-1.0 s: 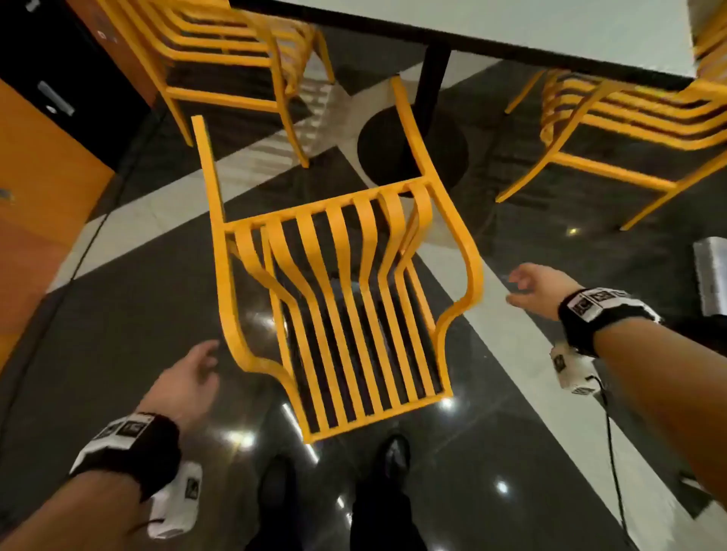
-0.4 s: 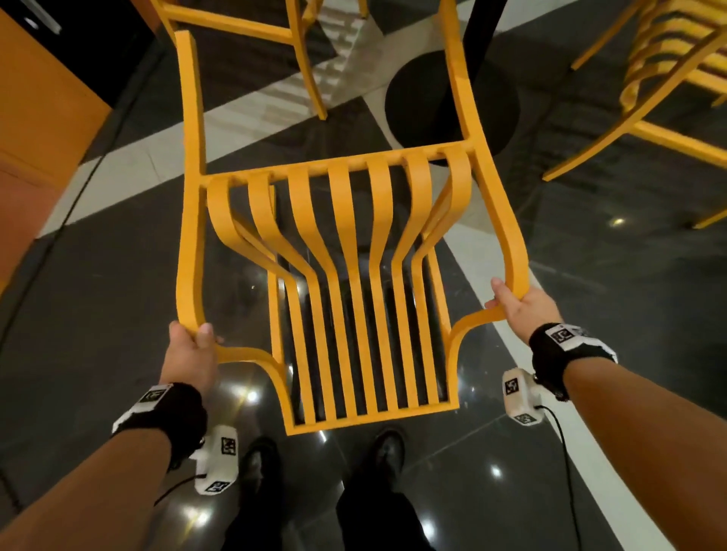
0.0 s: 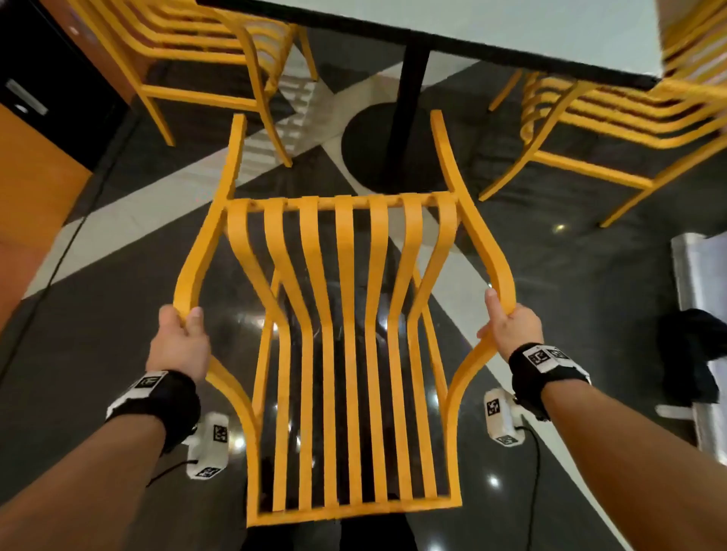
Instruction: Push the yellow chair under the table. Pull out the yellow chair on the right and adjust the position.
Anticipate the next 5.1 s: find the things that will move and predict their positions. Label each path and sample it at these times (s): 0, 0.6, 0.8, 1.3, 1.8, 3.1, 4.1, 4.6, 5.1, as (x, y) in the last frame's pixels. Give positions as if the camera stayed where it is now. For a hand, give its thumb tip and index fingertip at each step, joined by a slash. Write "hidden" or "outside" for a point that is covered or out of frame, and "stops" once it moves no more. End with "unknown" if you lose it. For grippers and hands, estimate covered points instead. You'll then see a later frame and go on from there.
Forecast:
yellow slatted armchair: (346, 324) (349, 367) (345, 352) (356, 338) (362, 315) (379, 200) (386, 164) (389, 167) (398, 201)
left hand: (196, 308)/(189, 326) (243, 348)/(243, 314) (254, 456)/(243, 446) (257, 487)/(248, 504) (246, 442)/(241, 441) (265, 190)/(275, 184) (284, 95)/(292, 95) (299, 120)/(271, 60) unknown
right hand: (489, 291)/(483, 326) (552, 252)/(552, 305) (557, 226)/(557, 279) (568, 200)/(566, 238) (458, 431)/(470, 426) (502, 247)/(502, 250) (500, 154)/(500, 152) (545, 166)/(557, 138) unknown

